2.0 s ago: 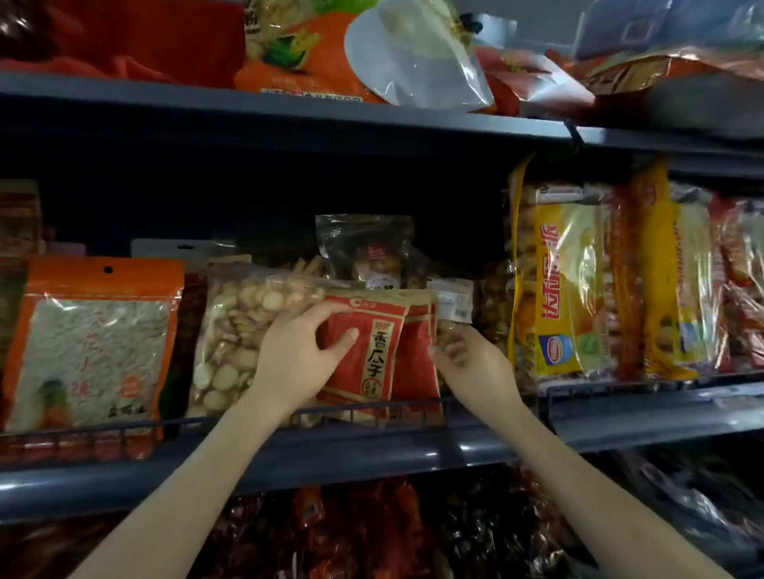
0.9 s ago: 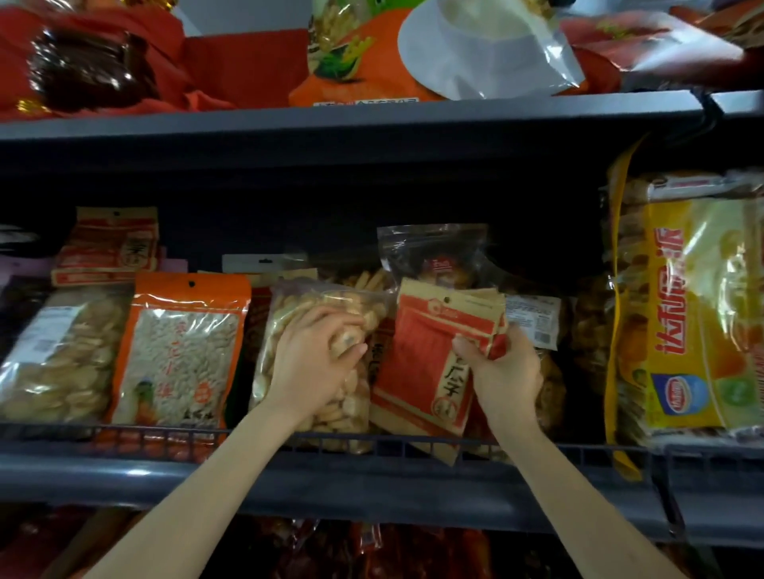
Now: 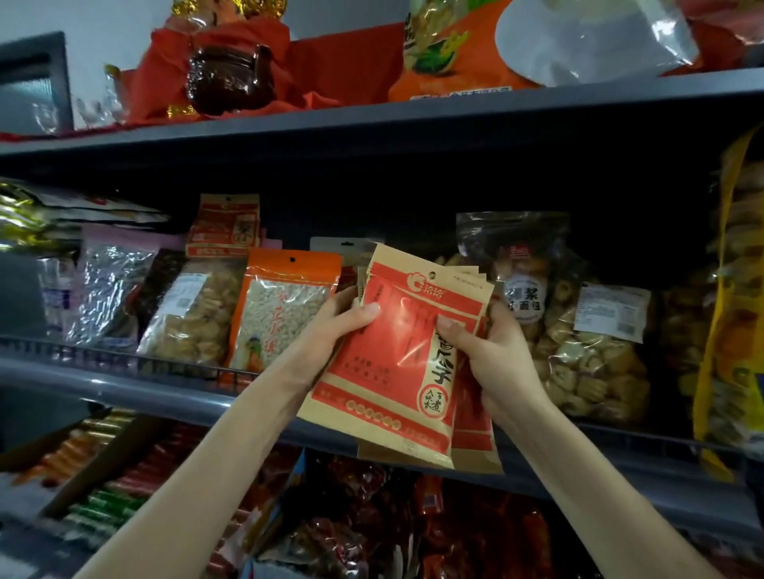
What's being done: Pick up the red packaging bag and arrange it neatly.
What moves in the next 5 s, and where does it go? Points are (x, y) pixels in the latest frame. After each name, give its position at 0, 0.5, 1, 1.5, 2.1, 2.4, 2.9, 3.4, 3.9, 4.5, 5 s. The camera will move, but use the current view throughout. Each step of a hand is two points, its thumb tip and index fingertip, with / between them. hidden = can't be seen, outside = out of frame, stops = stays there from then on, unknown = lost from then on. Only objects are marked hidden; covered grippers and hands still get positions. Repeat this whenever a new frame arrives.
stack of red and tan seed bags: (403, 356) (320, 374) (302, 358) (301, 350) (326, 327) (348, 309) (372, 296) (410, 322) (425, 351) (421, 353) (435, 358)
clear bag of round cookies: (381, 311) (381, 311) (381, 311) (407, 327) (533, 317) (590, 339) (574, 340) (583, 341) (575, 346) stops
orange bag of seed kernels: (281, 316) (281, 316) (281, 316) (281, 316) (281, 316) (281, 316) (281, 316) (281, 316) (281, 316) (281, 316) (294, 327)
left hand: (381, 308)/(379, 291) (291, 297)/(267, 253) (273, 293)/(242, 257) (278, 288)/(246, 255) (306, 264)/(270, 231) (333, 249)/(294, 218) (354, 244)/(318, 215) (393, 268)/(364, 237) (402, 328)/(372, 292) (393, 351)/(356, 289) (237, 327)/(237, 302)
right hand: (437, 319)/(452, 300) (322, 333)/(376, 290) (395, 307)/(438, 304) (376, 328)/(426, 308) (516, 317)/(594, 287) (587, 338)/(650, 297) (566, 344)/(637, 304) (475, 321)/(510, 286) (412, 339)/(449, 306) (409, 352)/(450, 294) (300, 317)/(323, 294)

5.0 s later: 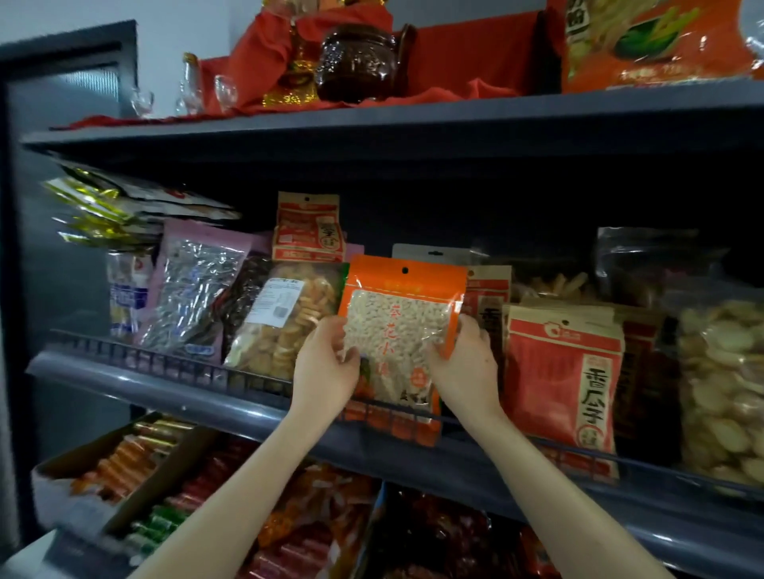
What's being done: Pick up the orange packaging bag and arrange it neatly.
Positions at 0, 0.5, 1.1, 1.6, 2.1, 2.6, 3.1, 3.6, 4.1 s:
orange bag of seed kernels: (396, 346) (370, 332) (431, 300) (389, 331) (397, 348) (391, 336) stops
left hand: (355, 347)/(352, 317) (348, 332)/(346, 288) (303, 332)/(292, 297) (326, 313)/(314, 282) (301, 301)/(269, 282) (290, 299)/(262, 293) (282, 271)/(273, 242) (282, 224)/(272, 220) (281, 200)/(272, 197)
right hand: (426, 340)/(448, 313) (423, 326)/(430, 322) (492, 289)/(500, 291) (435, 317)/(437, 315) (401, 337)/(450, 339) (298, 310)/(335, 300) (298, 261)/(313, 257) (303, 221)/(320, 243) (314, 202)/(344, 205)

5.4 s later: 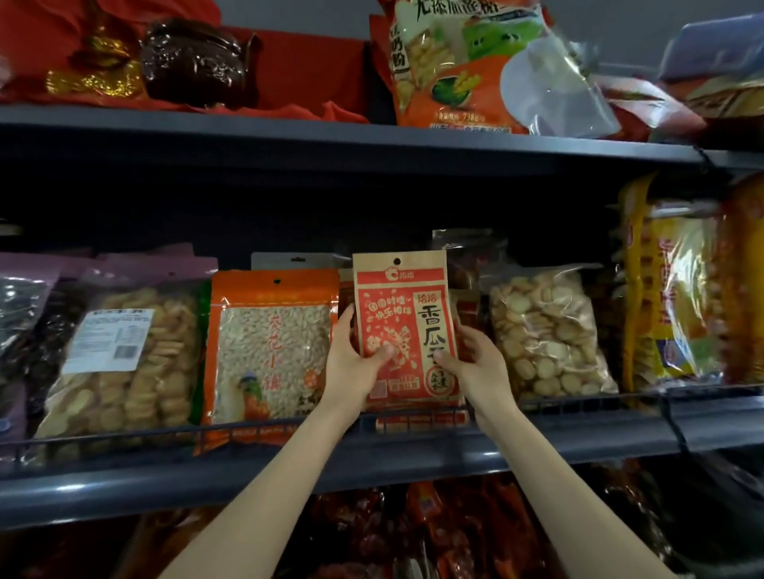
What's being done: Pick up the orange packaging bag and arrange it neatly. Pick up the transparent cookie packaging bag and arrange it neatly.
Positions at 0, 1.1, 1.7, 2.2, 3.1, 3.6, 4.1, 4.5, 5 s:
clear cookie bag with white label: (125, 364) (125, 364) (125, 364) (125, 364) (126, 352) (126, 282) (158, 267) (349, 357) (574, 374)
red illustrated seed bag: (403, 328) (414, 347) stops
left hand: (396, 342)/(359, 302) (420, 383)/(378, 318) (381, 370)/(347, 320) (229, 368)/(220, 342) (123, 332)/(67, 315) (125, 320)/(54, 251) (158, 312)/(139, 270) (361, 359)/(327, 319) (614, 393)/(526, 328)
right hand: (434, 349)/(452, 325) (434, 371)/(435, 337) (429, 353)/(440, 322) (310, 362)/(339, 343) (155, 354)/(178, 314) (162, 338)/(174, 292) (203, 326)/(216, 274) (392, 367)/(427, 317) (655, 368)/(618, 354)

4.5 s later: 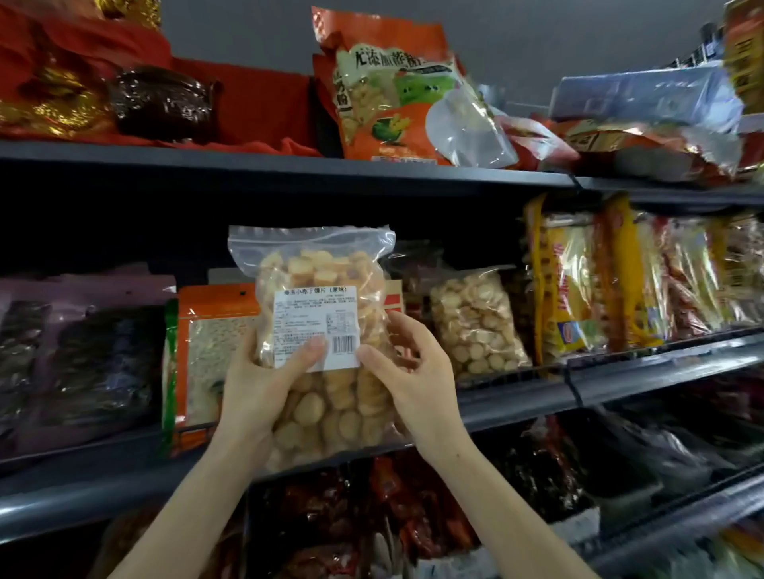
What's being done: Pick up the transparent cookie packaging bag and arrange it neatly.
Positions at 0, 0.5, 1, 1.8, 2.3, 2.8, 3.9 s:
clear bag of round cookies: (477, 325) (477, 325) (477, 325) (483, 322) (474, 324) (478, 325) (499, 321)
clear cookie bag with white label: (320, 346) (493, 348) (452, 297) (451, 297) (442, 301) (447, 292) (437, 325)
left hand: (331, 345)/(299, 318) (515, 356)/(455, 316) (469, 305)/(406, 274) (468, 302)/(405, 279) (459, 303)/(391, 276) (464, 293)/(402, 266) (453, 322)/(419, 311)
right hand: (356, 348)/(380, 310) (543, 336)/(524, 332) (482, 324)/(512, 291) (508, 313)/(520, 291) (484, 343)/(486, 291) (499, 331)/(507, 291) (478, 357)/(465, 331)

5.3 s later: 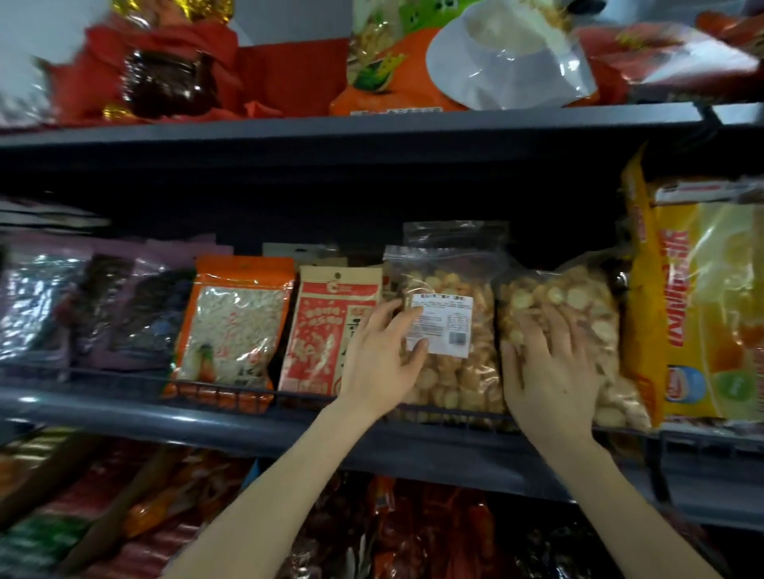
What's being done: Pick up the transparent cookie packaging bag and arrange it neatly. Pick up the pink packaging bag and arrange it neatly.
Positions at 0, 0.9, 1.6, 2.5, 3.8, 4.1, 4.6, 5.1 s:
clear bag of round cookies: (571, 346) hidden hidden hidden hidden hidden hidden (312, 317)
orange bag of seed kernels: (233, 334) (233, 334) (233, 334) (233, 334) (233, 334) (233, 334) (228, 329) (253, 336)
clear cookie bag with white label: (446, 337) hidden hidden hidden (52, 294) stops
pink bag of dark sunflower seeds: (153, 310) (153, 310) (156, 295) (129, 289) (166, 301) (160, 300) (168, 250) (168, 250)
green bag of seed kernels: hidden (165, 304) (165, 304) (165, 304) (165, 304) (165, 304) (165, 304) (172, 321)
left hand: (426, 336)/(421, 303) (60, 323)/(61, 308) (61, 304)/(42, 275) (76, 302)/(82, 283) (134, 334)/(162, 298) (150, 339)/(168, 300) (159, 319)/(169, 305) (191, 324)/(200, 319)
right hand: (512, 341)/(522, 322) (134, 328)/(147, 312) (130, 299)/(154, 295) (119, 305)/(167, 285) (165, 325)/(175, 294) (148, 318)/(161, 285) (174, 338)/(210, 324) (228, 333)/(262, 325)

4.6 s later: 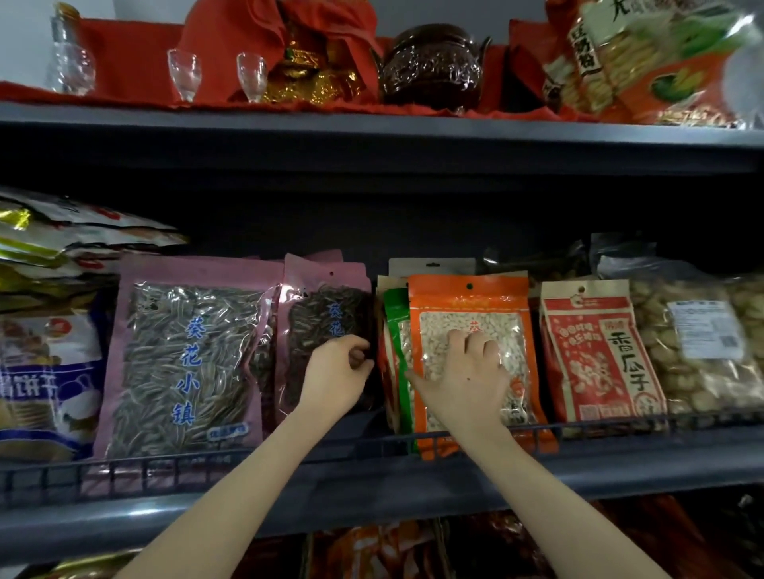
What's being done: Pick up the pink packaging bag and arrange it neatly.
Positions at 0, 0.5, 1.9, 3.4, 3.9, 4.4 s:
orange bag of seed kernels: (475, 361) (485, 365) (326, 340) (332, 374) (325, 375) (325, 375)
green bag of seed kernels: (399, 358) (411, 359) (267, 267) (286, 284) stops
left hand: (369, 359)/(365, 340) (420, 359)/(414, 352) (300, 336)/(272, 287) (271, 368)/(286, 350) (416, 355)/(405, 351) (425, 402)/(401, 359)
right hand: (404, 380)/(451, 357) (478, 365)/(506, 351) (343, 360)/(371, 316) (365, 375)/(389, 338) (447, 371)/(465, 359) (499, 358)/(517, 342)

